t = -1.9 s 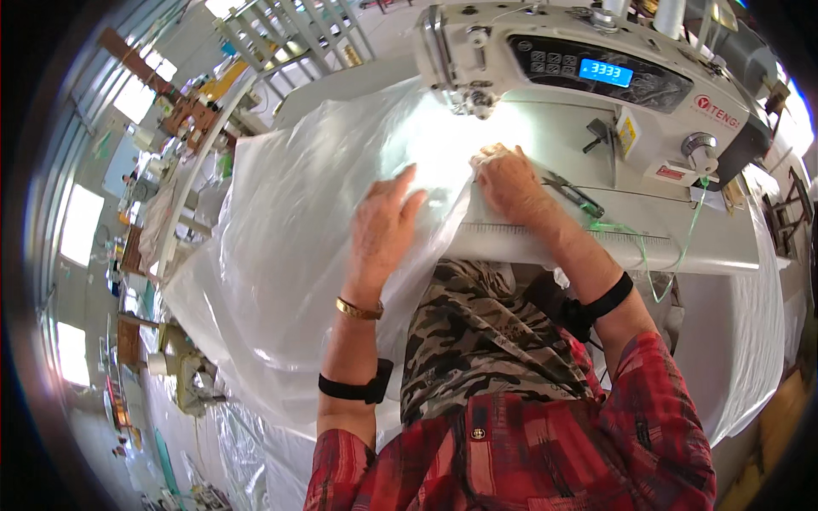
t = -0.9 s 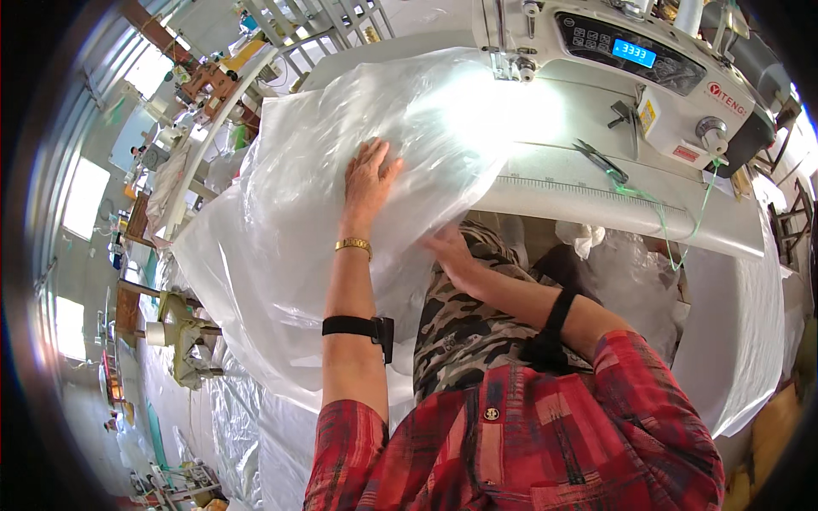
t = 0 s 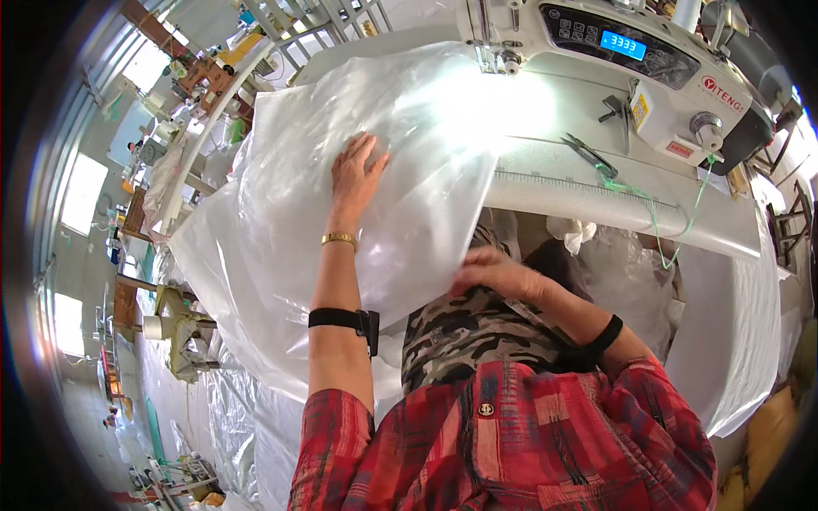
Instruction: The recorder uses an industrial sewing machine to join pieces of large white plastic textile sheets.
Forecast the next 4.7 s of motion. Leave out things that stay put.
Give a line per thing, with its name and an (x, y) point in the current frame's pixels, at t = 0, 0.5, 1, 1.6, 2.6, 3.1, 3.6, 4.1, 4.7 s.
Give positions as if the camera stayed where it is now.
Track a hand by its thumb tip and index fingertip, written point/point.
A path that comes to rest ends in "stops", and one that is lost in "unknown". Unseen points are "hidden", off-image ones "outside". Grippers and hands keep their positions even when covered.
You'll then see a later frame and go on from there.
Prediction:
large sewn white plastic sheet: (326, 217) (322, 209) (333, 221) (337, 211) (337, 224) (350, 209) (354, 178) (341, 163) (323, 190)
left hand: (384, 156)/(371, 138) (383, 156)/(370, 138) (381, 159)/(376, 149) (389, 262)/(387, 267) (444, 310)/(442, 294) (458, 320)/(454, 296) (462, 246)/(469, 232) (474, 151)/(475, 148) (378, 153)/(377, 145)
right hand: (452, 273)/(443, 278) (462, 217)/(454, 205) (466, 318)/(453, 315) (451, 316)/(439, 315) (471, 264)/(475, 254) (479, 140)/(491, 129) (480, 144)/(494, 135) (494, 142)/(490, 134) (501, 150)/(497, 125)

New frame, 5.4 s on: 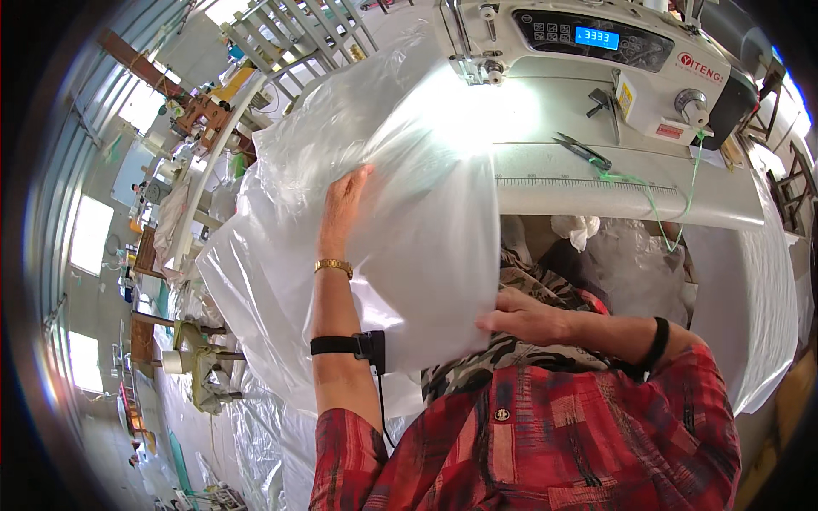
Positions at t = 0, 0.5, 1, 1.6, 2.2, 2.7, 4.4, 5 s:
large sewn white plastic sheet: (345, 224) (356, 228) (352, 241) (357, 256) (363, 252) (371, 230) (354, 210) (361, 220)
left hand: (367, 175)/(367, 176) (358, 214)/(350, 214) (445, 301)/(439, 303) (476, 320)/(473, 321) (459, 332)/(455, 300) (466, 317)/(478, 298) (386, 232)/(371, 218) (470, 281)/(462, 288)
right hand: (476, 324)/(460, 326) (486, 325)/(467, 330) (477, 325)/(465, 321) (479, 366)/(479, 356) (487, 187)/(488, 173) (475, 156)/(491, 146) (460, 254)/(459, 242) (479, 314)/(479, 318)

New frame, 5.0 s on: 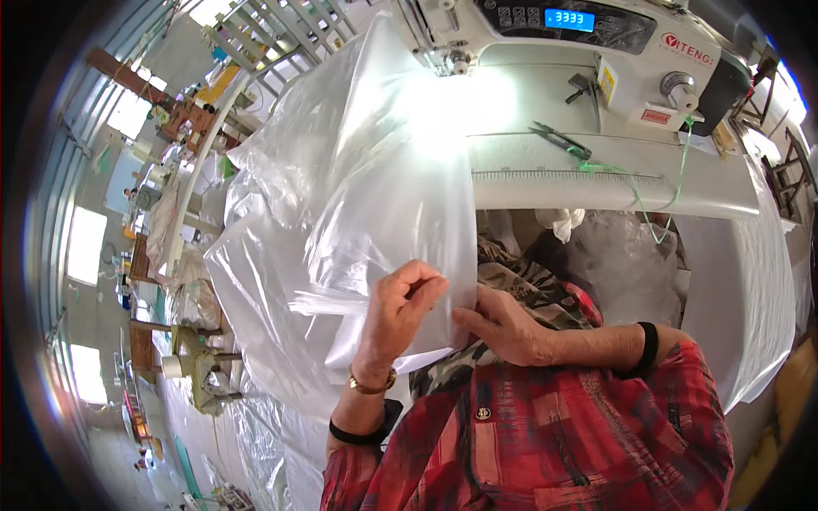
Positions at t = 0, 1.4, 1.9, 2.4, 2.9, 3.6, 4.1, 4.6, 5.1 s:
large sewn white plastic sheet: (332, 224) (346, 219) (341, 199) (319, 191) (313, 191) (310, 198) (309, 194) (305, 211) (307, 251)
black thread snips on green string: (562, 141) (562, 141) (562, 141) (562, 141) (562, 141) (577, 131) (456, 118) (446, 112) (512, 123)
left hand: (442, 280)/(435, 287) (457, 305)/(455, 283) (448, 234)/(451, 218) (452, 156)/(451, 150) (445, 124)/(441, 127) (410, 121)/(408, 124) (418, 128)/(416, 124) (425, 128)/(420, 126) (439, 126)/(438, 128)
right hand: (454, 313)/(455, 316) (452, 138)/(460, 124) (455, 152)/(465, 138) (467, 143)/(469, 138) (482, 135)/(483, 115) (571, 147)/(564, 135) (464, 130)/(466, 122) (466, 127)/(466, 130) (461, 116)/(444, 92)

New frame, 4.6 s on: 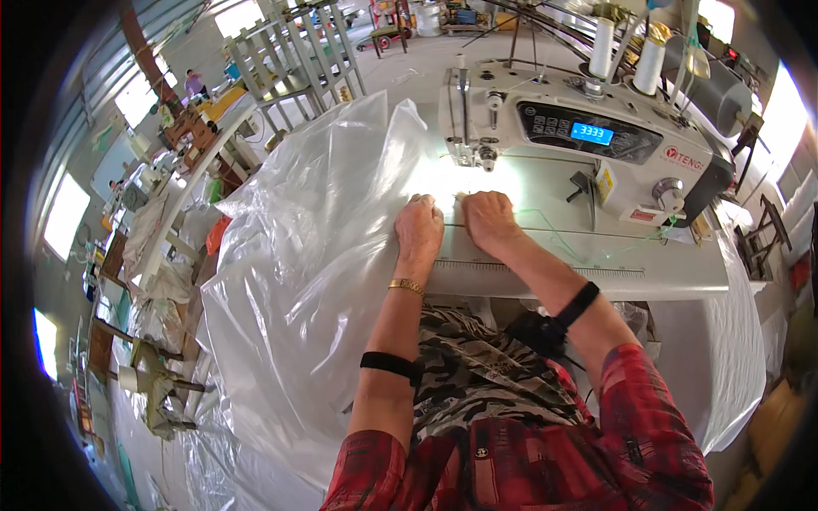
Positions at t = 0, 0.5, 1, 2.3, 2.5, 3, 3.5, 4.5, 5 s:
large sewn white plastic sheet: (307, 268) (299, 305) (304, 325) (272, 424) (250, 465) (204, 455) (252, 431) (271, 410) (288, 421)
black thread snips on green string: (465, 201) (548, 203) stops
left hand: (435, 208)/(430, 204) (449, 208)/(446, 209) (358, 425)/(311, 421) (228, 455)/(221, 411) (156, 490)/(130, 442) unknown
right hand: (473, 211)/(471, 214) (473, 203)/(462, 178) (430, 220)/(422, 202) outside (240, 396)/(233, 393) (371, 389)/(364, 384) (357, 379)/(359, 365) (360, 330)/(357, 314) (318, 349)/(324, 340)

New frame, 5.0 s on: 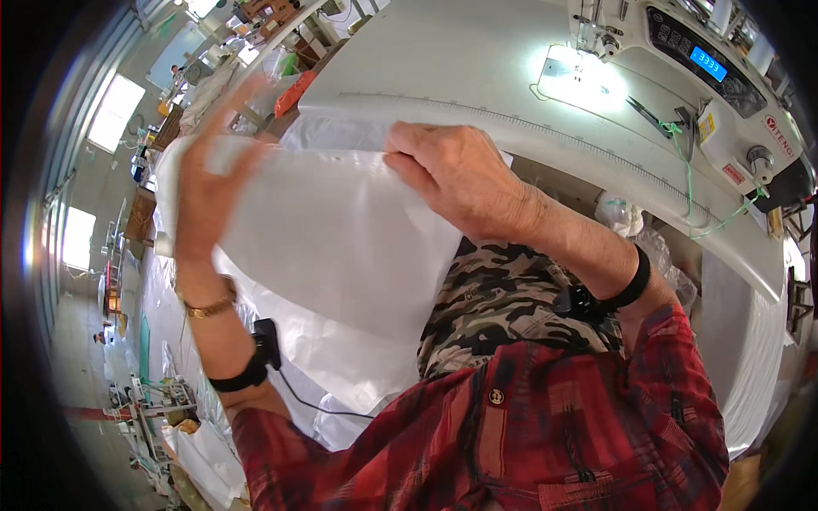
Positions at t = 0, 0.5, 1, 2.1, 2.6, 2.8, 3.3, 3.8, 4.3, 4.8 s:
large sewn white plastic sheet: (332, 249) (352, 242) (679, 285) (691, 285) (700, 295) (716, 297) (711, 302) (656, 286) (673, 282) (626, 254)
white woven plastic panel: (746, 345) (746, 345) (746, 345) (746, 345) (775, 372) (785, 375) (732, 370) (725, 362) (717, 353) (717, 347)
left hand: (256, 157)/(248, 103) (278, 158)/(276, 156) (464, 188)/(461, 105) (597, 248)/(592, 241) (597, 260)/(589, 251) (604, 277)/(589, 268) (607, 307)/(647, 278) (625, 320)/(624, 318) (639, 308)/(623, 312) (615, 311)/(615, 304)
right hand: (396, 167)/(405, 160) (481, 174)/(480, 151) (538, 238)/(567, 231) (649, 428)/(644, 430) (680, 408)/(676, 405) (690, 388)/(682, 386) (651, 366)/(637, 353) (681, 389)/(690, 362) (671, 350)/(664, 356) (680, 344)/(662, 356)

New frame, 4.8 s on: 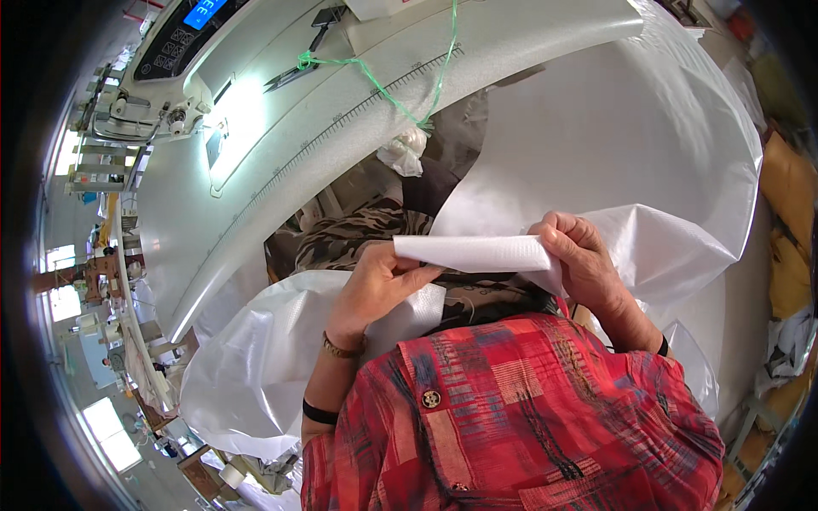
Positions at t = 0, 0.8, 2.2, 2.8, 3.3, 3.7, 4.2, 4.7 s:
large sewn white plastic sheet: (262, 364) (264, 364) (211, 462) (211, 462) (234, 480) outside (198, 488) (209, 484)
white woven plastic panel: (601, 179) (602, 187) (262, 272) (251, 261) (263, 246) (241, 270) (267, 391) (271, 391)
left hand: (438, 272)/(437, 260) (428, 269)/(429, 262) (178, 305)/(185, 311) (166, 279)/(157, 284) (184, 416)/(182, 426) (253, 506)/outside (198, 337)/(178, 331) (202, 332)/(189, 333)
right hand: (547, 224)/(541, 253) (531, 218)/(500, 229) (323, 230)/(334, 216) (293, 151)/(289, 132) (259, 91)/(275, 66) (166, 145)/(178, 128) (203, 322)/(203, 327) (238, 321)/(240, 310)

